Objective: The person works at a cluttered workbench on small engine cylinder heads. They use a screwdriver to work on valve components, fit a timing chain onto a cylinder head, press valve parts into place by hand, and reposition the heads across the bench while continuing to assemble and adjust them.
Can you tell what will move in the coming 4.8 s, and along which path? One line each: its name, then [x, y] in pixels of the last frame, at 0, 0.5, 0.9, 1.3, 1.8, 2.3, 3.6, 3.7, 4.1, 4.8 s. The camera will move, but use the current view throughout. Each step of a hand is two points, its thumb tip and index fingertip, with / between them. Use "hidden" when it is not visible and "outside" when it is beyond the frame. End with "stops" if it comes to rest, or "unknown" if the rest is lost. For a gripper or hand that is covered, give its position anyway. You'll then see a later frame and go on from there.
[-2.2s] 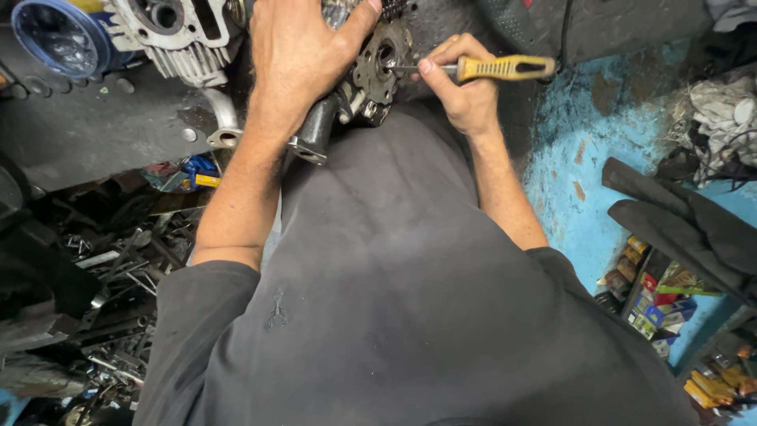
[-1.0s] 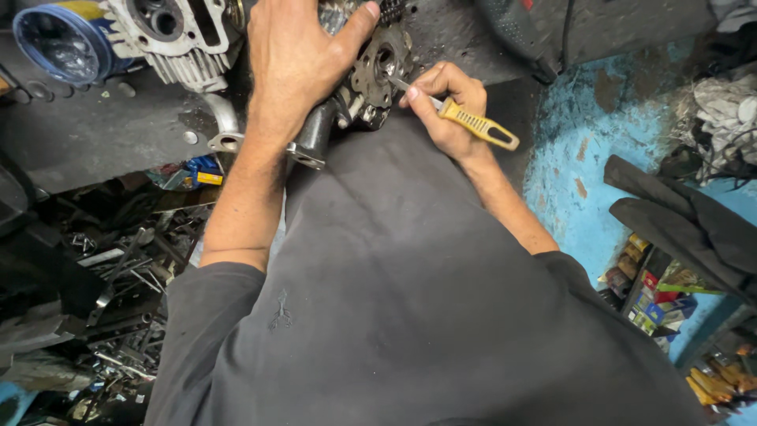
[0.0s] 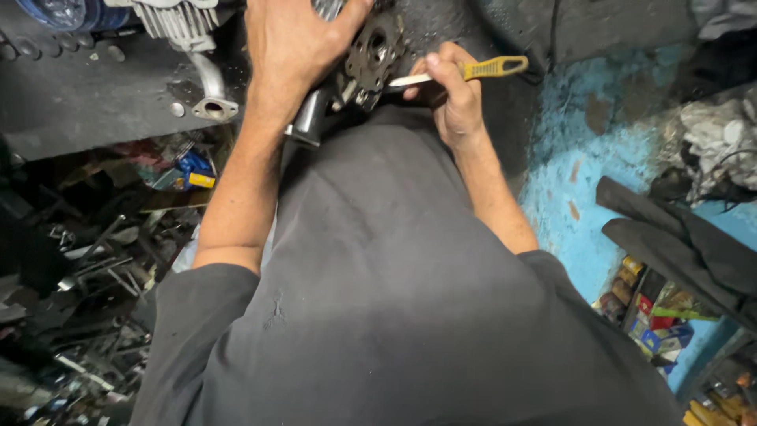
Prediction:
cylinder head with black intake pipe: [357, 45] [360, 53] [353, 44] [360, 46] [367, 47] [369, 58] [370, 68] [369, 66] [371, 66] [361, 48]
yellow-handled screwdriver-like tool: [466, 72] [510, 90] [494, 91] [425, 82] [434, 65] [471, 79] [372, 145] [377, 143] [393, 139] [462, 79]
right hand: [429, 57]/[435, 76] [497, 61]/[489, 53] [458, 76]/[473, 71] [389, 65]/[405, 70] [391, 51]/[408, 61] [427, 44]/[435, 54] [359, 94]/[369, 110] [365, 90]/[374, 109] [372, 90]/[385, 107] [417, 55]/[438, 58]

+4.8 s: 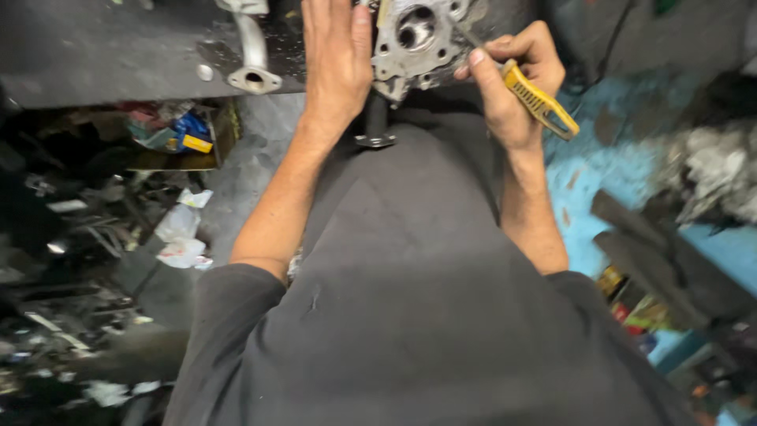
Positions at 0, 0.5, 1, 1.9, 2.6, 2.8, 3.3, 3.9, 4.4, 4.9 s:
cylinder head with black intake pipe: [415, 33] [419, 35] [416, 41] [409, 28] [411, 23] [412, 23] [409, 29] [434, 13] [467, 6] [475, 16]
yellow-handled screwdriver-like tool: [520, 83] [520, 63] [545, 0] outside outside outside outside outside outside [615, 6]
metal timing chain: hidden hidden [367, 1] outside outside outside outside outside outside outside
left hand: [362, 11]/outside [355, 24]/[318, 5] [433, 68]/[323, 44] [430, 83]/[328, 25] [431, 80]/[333, 21] [428, 85]/[332, 21] [357, 87]/outside [412, 79]/outside [441, 84]/outside outside
right hand: [477, 51]/[498, 57] [485, 75]/[490, 23] [506, 6]/outside outside outside outside outside outside outside outside

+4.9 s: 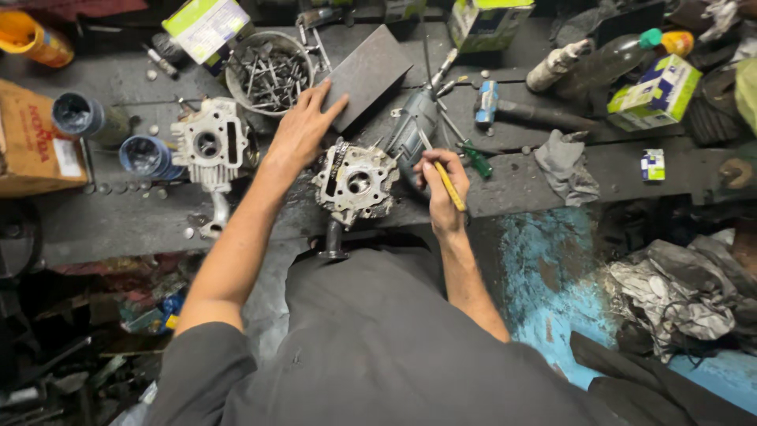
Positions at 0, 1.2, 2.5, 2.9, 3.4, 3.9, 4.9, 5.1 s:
cylinder head with black intake pipe: [357, 182] [357, 182] [344, 173] [332, 188] [317, 231] [324, 219] [339, 193] [336, 191]
yellow-handled screwdriver-like tool: [442, 173] [426, 191] [420, 170] [418, 172] [419, 173] [421, 173] [428, 169] [429, 168]
metal timing chain: [336, 164] [336, 164] [319, 155] [311, 170] [322, 184] [328, 180] [329, 172] [325, 169]
gray rectangular block: [365, 76] [408, 32] [415, 20] stops
left hand: [326, 134]/[345, 94] [384, 83]/[396, 62] [334, 230]/[328, 192] [311, 256]/[321, 219] [270, 290]/[294, 258] [262, 265]/[283, 271] [320, 257]/[296, 207] [328, 247]/[283, 198]
right hand: [427, 165]/[427, 157] [405, 206]/[428, 167] [416, 150]/[422, 150] [415, 152]/[422, 152] [416, 152]/[424, 151] [418, 154]/[424, 150] [424, 155]/[426, 149] [424, 153]/[427, 148]

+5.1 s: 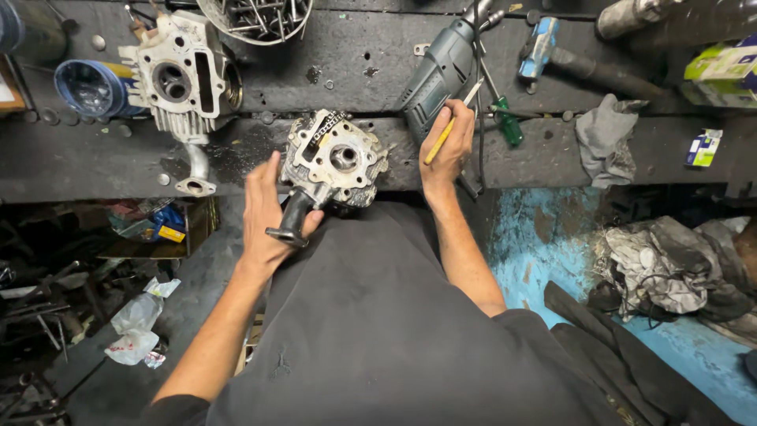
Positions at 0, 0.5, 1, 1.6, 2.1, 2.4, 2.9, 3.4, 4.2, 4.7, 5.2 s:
cylinder head with black intake pipe: [336, 159] [345, 150] [366, 146] [343, 198] [286, 235] [279, 240] [291, 223] [285, 220] [267, 202] [275, 208] [347, 87]
yellow-handled screwdriver-like tool: [448, 129] [443, 126] [440, 122] [438, 130] [370, 130] [340, 132] [359, 108] [353, 110] [365, 113] [421, 111] [514, 65]
metal timing chain: [324, 125] [324, 117] [330, 131] [341, 153] [298, 148] [291, 155] [310, 144] [320, 134] [297, 142] [336, 130] [348, 46]
left hand: [323, 214]/[272, 154] [333, 167]/[323, 172] [371, 96]/[345, 121] [312, 154]/[277, 180] [242, 232]/[217, 245] [248, 241]/[225, 253] [304, 225]/[268, 234] [308, 221]/[284, 211] [213, 187]/[228, 185] [237, 180]/[250, 179] [283, 93]/[292, 91]
right hand: [447, 109]/[450, 103] [444, 108]/[447, 100] [443, 109]/[447, 97] [436, 113]/[440, 106] [348, 139]/[354, 126] [334, 129]/[328, 116] [339, 102]/[346, 107] [334, 123]/[328, 107] [346, 113]/[354, 112] [410, 80]/[410, 97] [496, 28]/[515, 38]

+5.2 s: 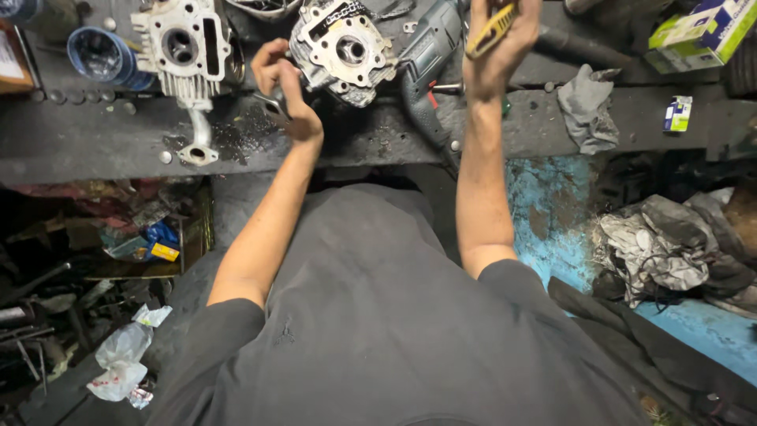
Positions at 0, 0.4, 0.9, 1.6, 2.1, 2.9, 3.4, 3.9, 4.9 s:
cylinder head with black intake pipe: [344, 52] [333, 77] [339, 77] [357, 50] [376, 21] stops
yellow-handled screwdriver-like tool: [496, 26] [496, 91] [466, 68] [447, 102] [497, 32] outside outside outside outside
metal timing chain: [344, 13] [347, 25] [338, 30] [325, 29] [333, 16] outside [346, 6] stops
left hand: [285, 62]/[292, 63] [323, 143]/[282, 91] [290, 154]/[265, 105] [342, 95]/[322, 98] [357, 68]/[336, 64] [377, 75]/[323, 7] [377, 78]/[323, 10] stops
right hand: outside [515, 85]/[487, 54] [443, 99]/[474, 44] [448, 87]/[456, 66] [460, 29]/[448, 15] outside outside stops

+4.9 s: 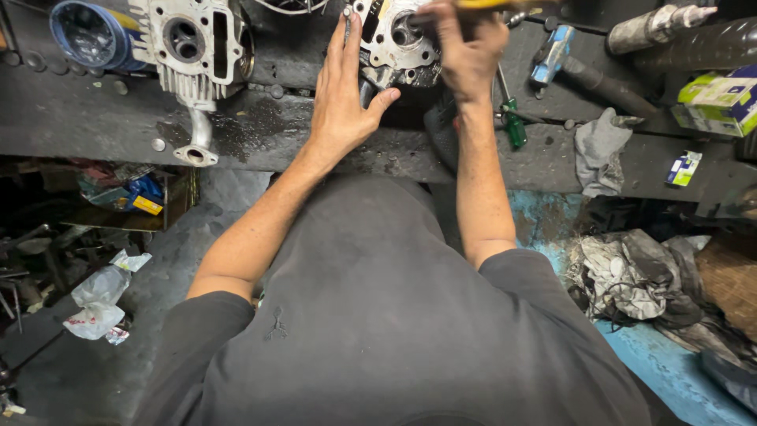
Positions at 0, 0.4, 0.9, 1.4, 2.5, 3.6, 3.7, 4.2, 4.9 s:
yellow-handled screwdriver-like tool: [483, 5] [486, 15] [478, 8] [486, 5] [480, 3] [480, 0] [479, 8] [478, 5] [474, 20]
metal timing chain: [375, 12] [375, 12] [377, 5] outside hidden outside stops
right hand: [447, 3]/[441, 2] [439, 9]/[446, 8] [436, 10]/[445, 5] [437, 3]/outside [438, 4]/outside [427, 6]/[438, 2] [431, 5]/[441, 1] [437, 5]/[443, 0] [421, 15]/[427, 7]

